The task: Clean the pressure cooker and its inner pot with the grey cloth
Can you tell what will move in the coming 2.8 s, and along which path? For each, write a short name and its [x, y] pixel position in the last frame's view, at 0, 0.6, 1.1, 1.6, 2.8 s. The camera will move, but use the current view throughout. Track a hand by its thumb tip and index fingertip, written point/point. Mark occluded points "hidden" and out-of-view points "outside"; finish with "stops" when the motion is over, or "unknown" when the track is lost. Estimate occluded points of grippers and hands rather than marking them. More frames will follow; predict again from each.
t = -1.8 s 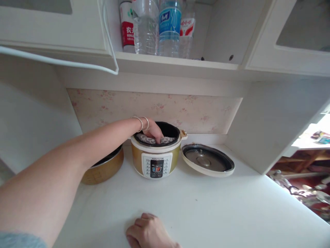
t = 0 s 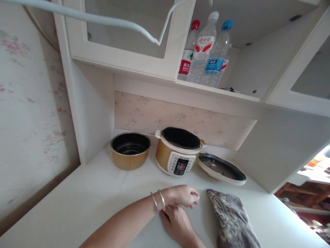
gold and black inner pot: [130, 150] [130, 150] [129, 151] [130, 131] [183, 136]
left hand: [201, 200]/[200, 202] [109, 146]/[110, 145] unknown
right hand: [163, 212]/[158, 214] [147, 151]/[148, 148] [143, 145]/[145, 141] [154, 133]/[154, 127] [201, 137]/[200, 133]

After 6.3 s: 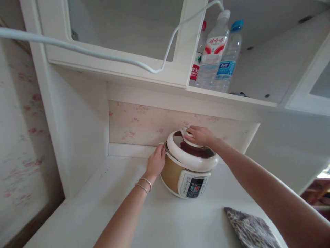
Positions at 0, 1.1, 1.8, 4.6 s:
grey cloth: [250, 230] [250, 230] [250, 230] [206, 147]
right hand: [184, 136]/[187, 133] [181, 136]/[184, 133] [181, 138]/[182, 136] [204, 136]/[200, 136]

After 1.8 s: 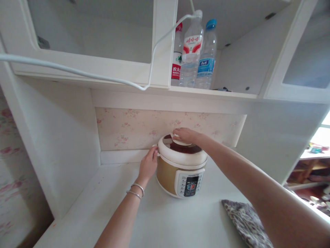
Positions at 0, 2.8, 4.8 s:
grey cloth: [245, 223] [198, 144] [168, 142]
gold and white pressure cooker body: [179, 176] [181, 175] [188, 176]
left hand: [157, 152]/[159, 147] [157, 153]/[160, 149] [175, 130]/[172, 131]
right hand: [173, 138]/[174, 135] [195, 133]/[191, 134] [205, 208]/[203, 209]

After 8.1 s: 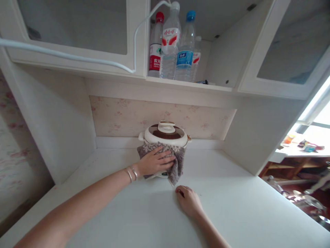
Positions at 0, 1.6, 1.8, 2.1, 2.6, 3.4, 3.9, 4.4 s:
grey cloth: [168, 158] [246, 225] [246, 225] [246, 225] [246, 225] [246, 225] [240, 222] [228, 198]
white and brown cooker lid: [166, 134] [166, 134] [166, 134] [168, 133] [195, 136] [214, 138] stops
gold and white pressure cooker body: [161, 160] [161, 160] [161, 160] [166, 156] [192, 157] [209, 157] stops
left hand: [164, 165]/[172, 165] [161, 164]/[163, 162] unknown
right hand: [180, 192]/[176, 193] [179, 191]/[175, 191] [177, 189]/[174, 190] [178, 189]/[174, 190] [177, 189]/[174, 189] [177, 194]/[173, 195] [223, 230]/[222, 209] [207, 187]/[209, 181]

